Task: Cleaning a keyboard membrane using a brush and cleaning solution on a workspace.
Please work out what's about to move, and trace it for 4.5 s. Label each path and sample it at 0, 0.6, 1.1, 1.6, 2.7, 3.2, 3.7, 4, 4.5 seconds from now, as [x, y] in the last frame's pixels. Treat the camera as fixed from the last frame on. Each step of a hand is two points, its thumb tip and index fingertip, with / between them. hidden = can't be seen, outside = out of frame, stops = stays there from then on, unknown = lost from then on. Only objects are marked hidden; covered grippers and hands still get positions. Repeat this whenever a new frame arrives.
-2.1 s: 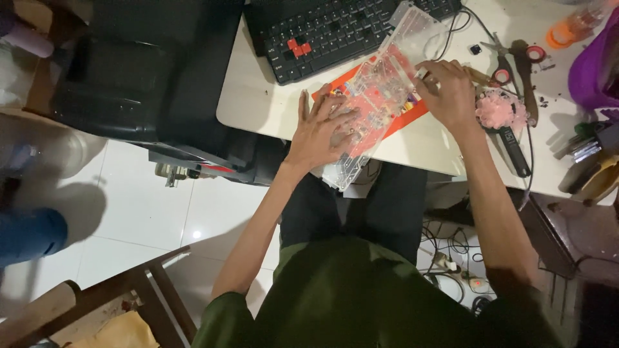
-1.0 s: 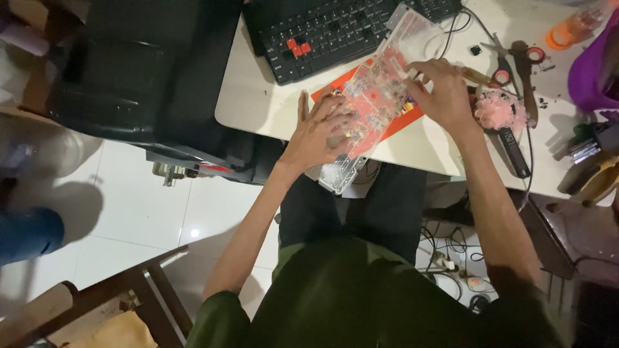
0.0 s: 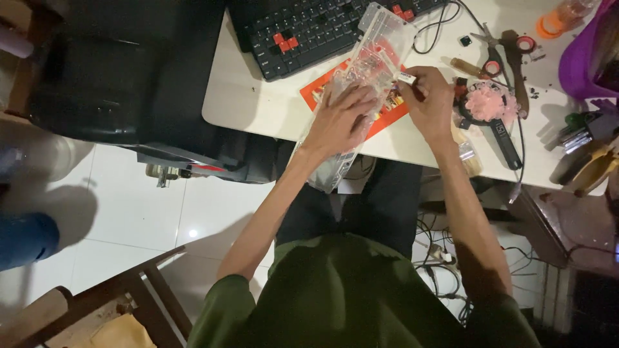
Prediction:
small white eraser: [406, 78] [399, 84] [407, 79] [399, 73] [392, 70] [398, 64] [392, 65] [385, 58] [385, 60]
left hand: [368, 121]/[378, 102] [368, 121]/[376, 104] [367, 120]/[377, 103] [367, 121]/[375, 102] [369, 120]/[377, 105] [369, 121]/[377, 104] [370, 123]/[374, 108] [373, 122]/[376, 106] [369, 132]/[373, 115]
right hand: [402, 84]/[409, 72] [395, 89]/[395, 76] [403, 83]/[403, 69] [401, 83]/[395, 69] [387, 76]/[391, 65] [389, 72]/[396, 64] [383, 71]/[391, 58] [377, 67]/[384, 53] [377, 70]/[385, 60]

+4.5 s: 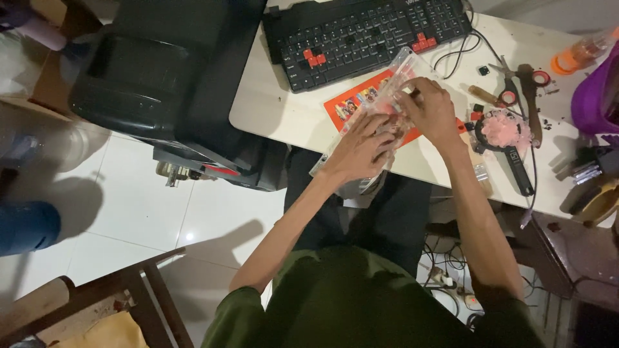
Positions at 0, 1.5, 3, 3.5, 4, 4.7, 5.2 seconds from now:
transparent keyboard membrane sheet: [379, 123] [379, 125] [395, 120] [394, 119] [397, 116] stops
small white eraser: [407, 89] [391, 81] [424, 113] [417, 116] [402, 101] [380, 105] [396, 95]
left hand: [388, 155]/[392, 139] [388, 154]/[392, 137] [373, 156]/[378, 139] [368, 151]/[372, 132] [369, 147]/[375, 130] stops
right hand: [399, 97]/[407, 89] [387, 89]/[391, 77] [414, 117]/[427, 111] [410, 122]/[415, 113] [395, 108]/[404, 96] [372, 114]/[380, 103] [387, 102]/[395, 90]

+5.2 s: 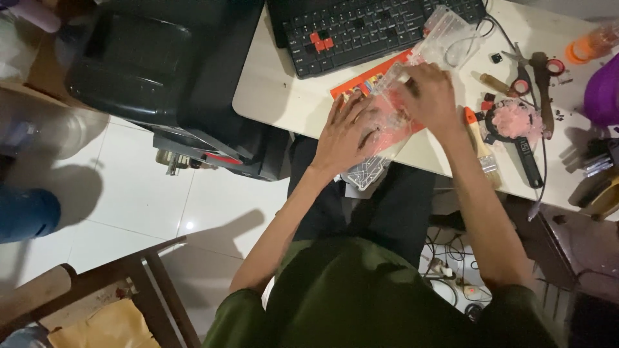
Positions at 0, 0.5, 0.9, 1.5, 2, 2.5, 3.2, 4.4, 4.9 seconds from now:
small white eraser: [403, 78] [406, 71] [407, 72] [395, 82] [380, 85] [396, 73] [384, 84] [401, 70] [392, 76]
right hand: [394, 86]/[402, 73] [397, 80]/[405, 68] [403, 79]/[406, 69] [389, 88]/[390, 75] [374, 90]/[379, 81] [389, 81]/[396, 69] [376, 94]/[379, 82] [388, 74]/[401, 70] [384, 85]/[391, 75]

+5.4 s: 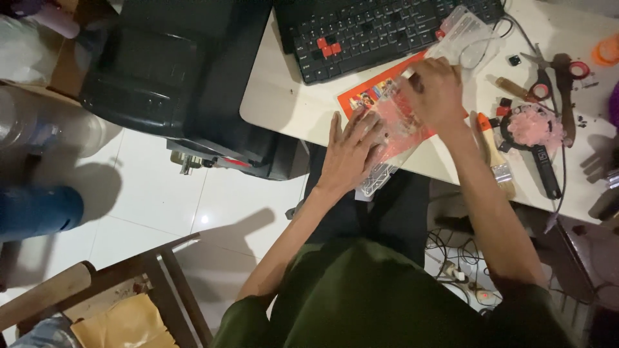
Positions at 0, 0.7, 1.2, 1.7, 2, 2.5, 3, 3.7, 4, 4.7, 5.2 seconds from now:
small white eraser: [407, 73] [386, 103] [396, 102] [410, 92] [393, 111] [397, 115] [401, 117] [427, 93] [422, 105] [412, 114] [438, 107]
right hand: [397, 79]/[409, 73] [376, 114]/[384, 101] [389, 112]/[394, 101] [406, 99]/[410, 91] [384, 119]/[391, 110] [390, 123]/[396, 112] [394, 125]/[399, 118] [420, 103]/[428, 93] [413, 113]/[421, 103] [405, 123]/[411, 110] [430, 115]/[438, 103]

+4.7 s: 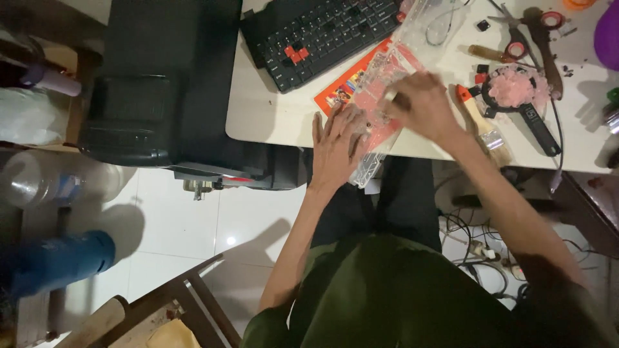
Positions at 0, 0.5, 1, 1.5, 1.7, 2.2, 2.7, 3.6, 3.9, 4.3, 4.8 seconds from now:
small white eraser: [390, 96] [412, 83] [382, 101] [389, 98] [410, 72] [411, 71] [419, 74] [409, 91] [387, 112] [390, 112] [381, 126]
left hand: [366, 137]/[363, 113] [355, 135]/[355, 111] [358, 127]/[353, 101] stops
right hand: [384, 106]/[389, 92] [406, 93]/[411, 80] [377, 110]/[381, 100] [382, 107]/[387, 95] [403, 80]/[412, 70] [405, 79]/[414, 68] [412, 85]/[421, 73] [402, 97]/[408, 87] [377, 120]/[388, 110] [385, 119]/[389, 108] [374, 133]/[378, 124]

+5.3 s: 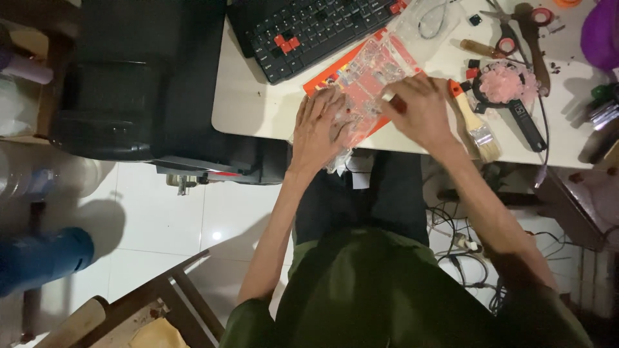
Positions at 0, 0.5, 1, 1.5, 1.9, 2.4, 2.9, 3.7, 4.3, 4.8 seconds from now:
small white eraser: [388, 96] [394, 89] [399, 89] [406, 84] [403, 86] [407, 80] [394, 83] [368, 88] [371, 73] [379, 61]
right hand: [384, 101]/[387, 94] [388, 97]/[394, 86] [389, 97]/[397, 86] [398, 88]/[403, 80] [397, 93]/[401, 85] [401, 86]/[408, 78] [385, 89]/[391, 81] [362, 98]/[367, 84] [362, 81]/[370, 71] [368, 68]/[385, 68]

